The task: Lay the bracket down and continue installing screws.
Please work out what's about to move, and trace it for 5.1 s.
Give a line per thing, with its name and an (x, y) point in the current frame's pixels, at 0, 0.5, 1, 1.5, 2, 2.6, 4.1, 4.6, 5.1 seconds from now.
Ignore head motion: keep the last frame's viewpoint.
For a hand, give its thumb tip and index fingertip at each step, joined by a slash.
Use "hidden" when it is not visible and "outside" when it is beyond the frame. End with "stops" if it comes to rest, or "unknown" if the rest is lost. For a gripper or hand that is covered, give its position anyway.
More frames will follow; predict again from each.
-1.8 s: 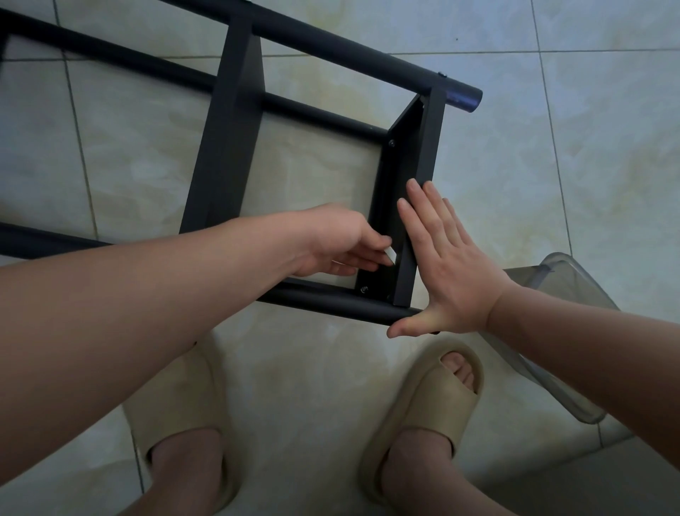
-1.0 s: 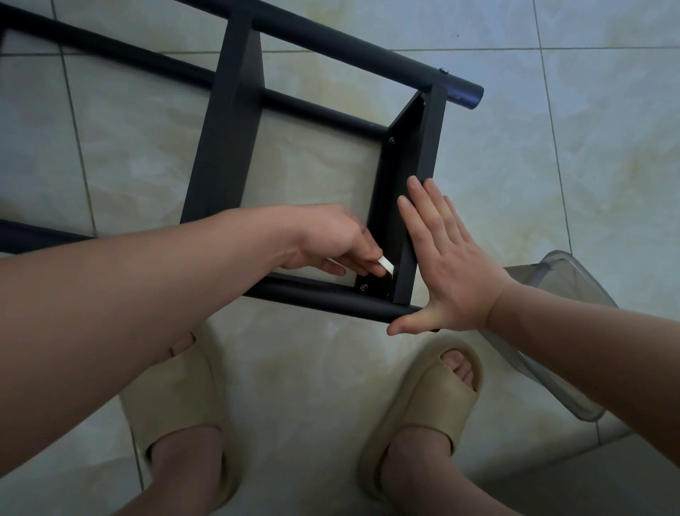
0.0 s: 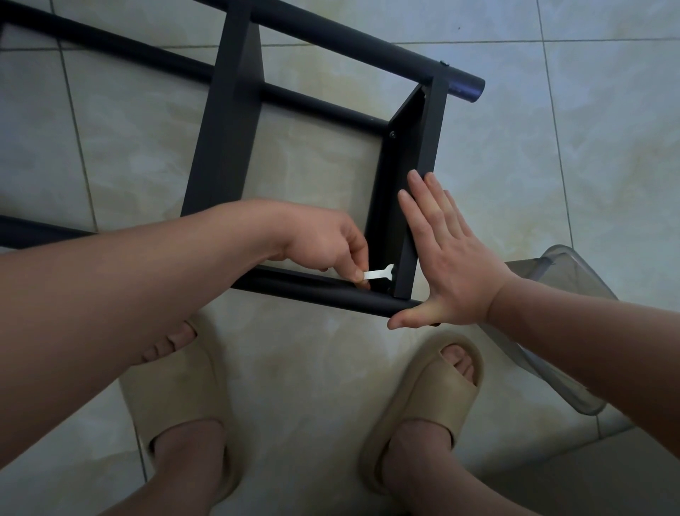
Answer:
small silver wrench: (377, 273) (373, 262) (382, 256) (392, 247) (392, 245) (389, 253) (379, 273) (341, 269) (231, 187)
left hand: (357, 280)/(361, 285) (360, 257)/(368, 257) (385, 241)/(387, 238) (389, 235)/(390, 241) (389, 229)/(390, 232) (387, 239)/(387, 247) (364, 273)/(365, 279) (322, 266)/(319, 272) (203, 186)/(205, 197)
right hand: (380, 313)/(399, 190) (379, 314)/(398, 190) (379, 313)/(398, 191) (379, 313)/(398, 191) (378, 314)/(398, 192) (379, 313)/(399, 192) (378, 314)/(400, 190) (379, 320)/(398, 194) (329, 308)/(332, 226)

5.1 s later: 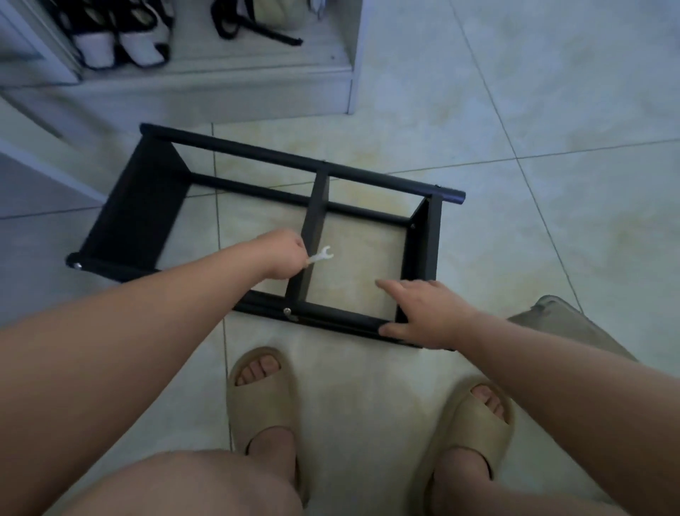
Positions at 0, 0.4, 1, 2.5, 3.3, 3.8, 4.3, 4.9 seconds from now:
black three-shelf rack: (312, 232) (338, 234) (399, 247) (391, 243) stops
small silver wrench: (320, 256) (356, 259) (395, 259) (394, 286) (393, 286) (393, 288) (391, 293) (389, 302)
left hand: (306, 256)/(305, 262) (342, 265)/(338, 269) (372, 268)/(376, 279) (392, 275)/(393, 279) (391, 277)/(391, 278) (391, 280)/(392, 284) (381, 287)/(384, 292) (380, 304)/(383, 307)
right hand: (377, 327)/(377, 278) (424, 324)/(410, 315) (429, 317)/(426, 267) (396, 321)/(405, 250) stops

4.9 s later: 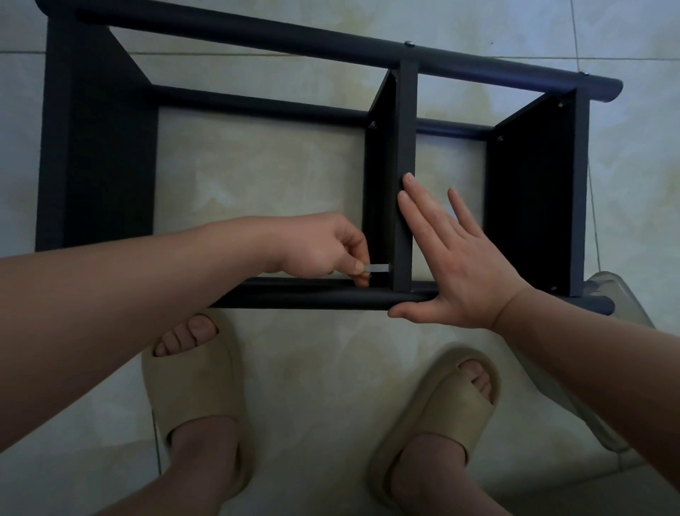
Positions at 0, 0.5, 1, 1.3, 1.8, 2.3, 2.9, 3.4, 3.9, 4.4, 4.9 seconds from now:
small silver wrench: (375, 268) (376, 269) (382, 247) (384, 238) (383, 245) (385, 243) (384, 248) (379, 256) (374, 267) (372, 267) (381, 252)
left hand: (361, 269)/(365, 277) (362, 272)/(365, 276) (372, 242)/(377, 243) (382, 226)/(383, 229) (381, 223)/(383, 226) (386, 231)/(386, 241) (379, 236)/(381, 244) (365, 248)/(369, 258) (356, 271)/(361, 278) (358, 270)/(368, 269) (380, 240)/(382, 242)

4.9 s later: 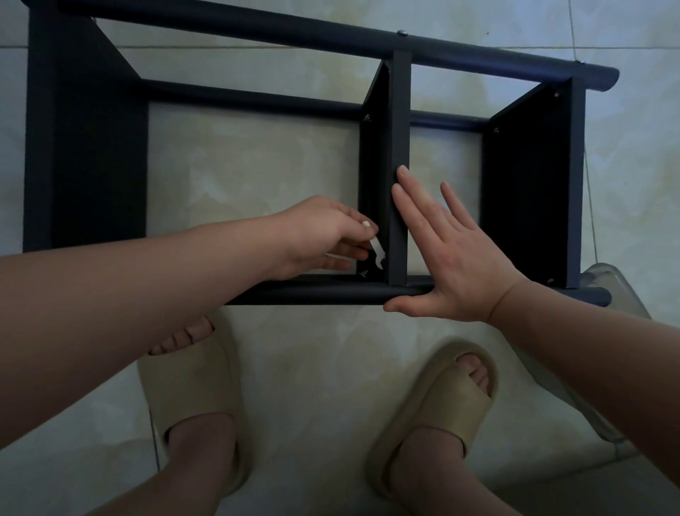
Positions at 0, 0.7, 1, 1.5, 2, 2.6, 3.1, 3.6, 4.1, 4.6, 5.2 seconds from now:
black three-shelf rack: (385, 168) (385, 168) (384, 167) (385, 167) (384, 167) (384, 167) (385, 167) (384, 167) (385, 176) (385, 177) (371, 92)
small silver wrench: (376, 246) (377, 239) (380, 232) (380, 233) (378, 241) (376, 245) (372, 255) (371, 265) (333, 105) (339, 9) (250, 57)
left hand: (375, 234)/(377, 236) (373, 227)/(374, 227) (378, 220)/(378, 223) (375, 221)/(378, 228) (375, 229)/(378, 234) (368, 236)/(370, 241) (356, 253)/(359, 260) (355, 274)/(356, 280) (305, 105)/(297, 120) (307, 23)/(305, 19) (175, 62)/(194, 63)
right hand: (378, 296)/(399, 184) (378, 295)/(398, 183) (378, 296)/(400, 184) (378, 295)/(400, 183) (378, 294)/(396, 187) (379, 293)/(397, 187) (378, 293)/(396, 187) (379, 294)/(395, 188) (396, 208)/(409, 118) (434, 55)/(434, 49) (420, 202)/(432, 162)

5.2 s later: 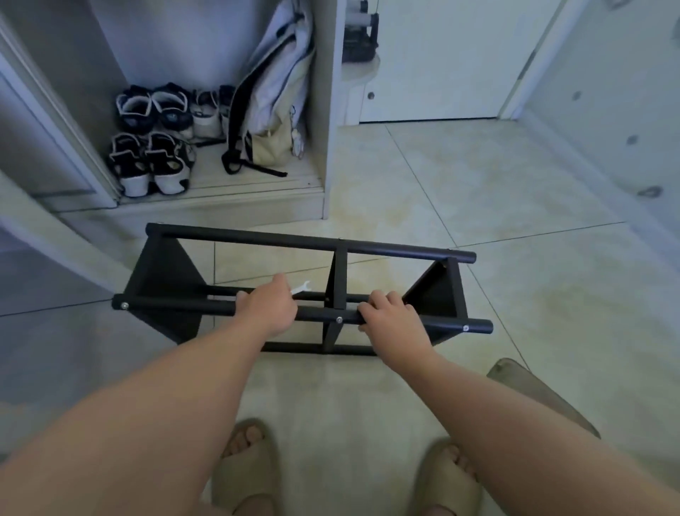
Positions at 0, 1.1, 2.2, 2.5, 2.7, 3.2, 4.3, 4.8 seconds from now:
black three-shelf rack: (336, 293) (386, 418) (389, 399) (389, 397) (389, 392) stops
small silver wrench: (301, 288) (352, 409) (375, 404) (375, 405) (383, 400) (383, 383) (383, 395) (381, 401)
left hand: (281, 293)/(285, 292) (327, 413)/(328, 416) (363, 390)/(361, 397) (366, 389)/(369, 393) (375, 390)/(382, 391) (381, 372)/(384, 375) (379, 383)/(382, 392) (372, 386)/(377, 395)
right hand: (359, 323)/(363, 310) (416, 470)/(421, 436) (388, 461)/(401, 363) (389, 458)/(402, 365) (390, 456)/(401, 365) (389, 453)/(403, 365) stops

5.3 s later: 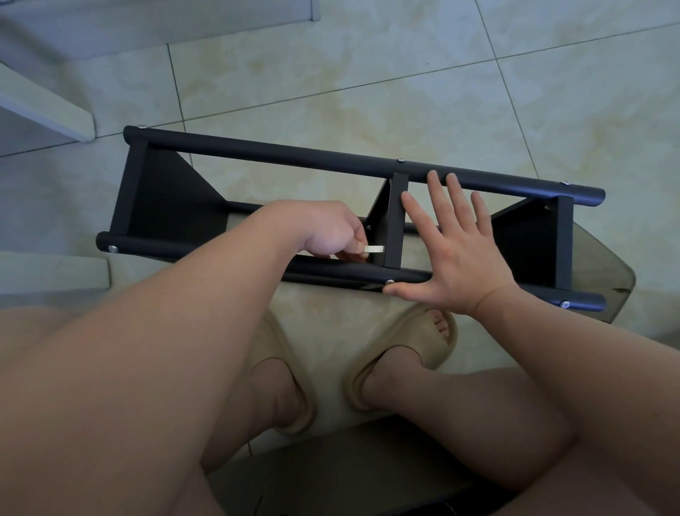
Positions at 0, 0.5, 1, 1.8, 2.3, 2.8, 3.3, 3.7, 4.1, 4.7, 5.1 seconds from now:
small silver wrench: (373, 249) (367, 249) (378, 234) (378, 229) (382, 228) (379, 231) (375, 239) (376, 249) (365, 241) (376, 222) (380, 219)
left hand: (359, 247)/(363, 257) (357, 247)/(364, 247) (378, 218)/(381, 222) (373, 211)/(382, 218) (377, 214)/(380, 223) (370, 218)/(376, 226) (364, 232)/(366, 241) (359, 253)/(362, 256) (354, 240)/(362, 240) (373, 209)/(377, 207) (374, 203)/(378, 207)

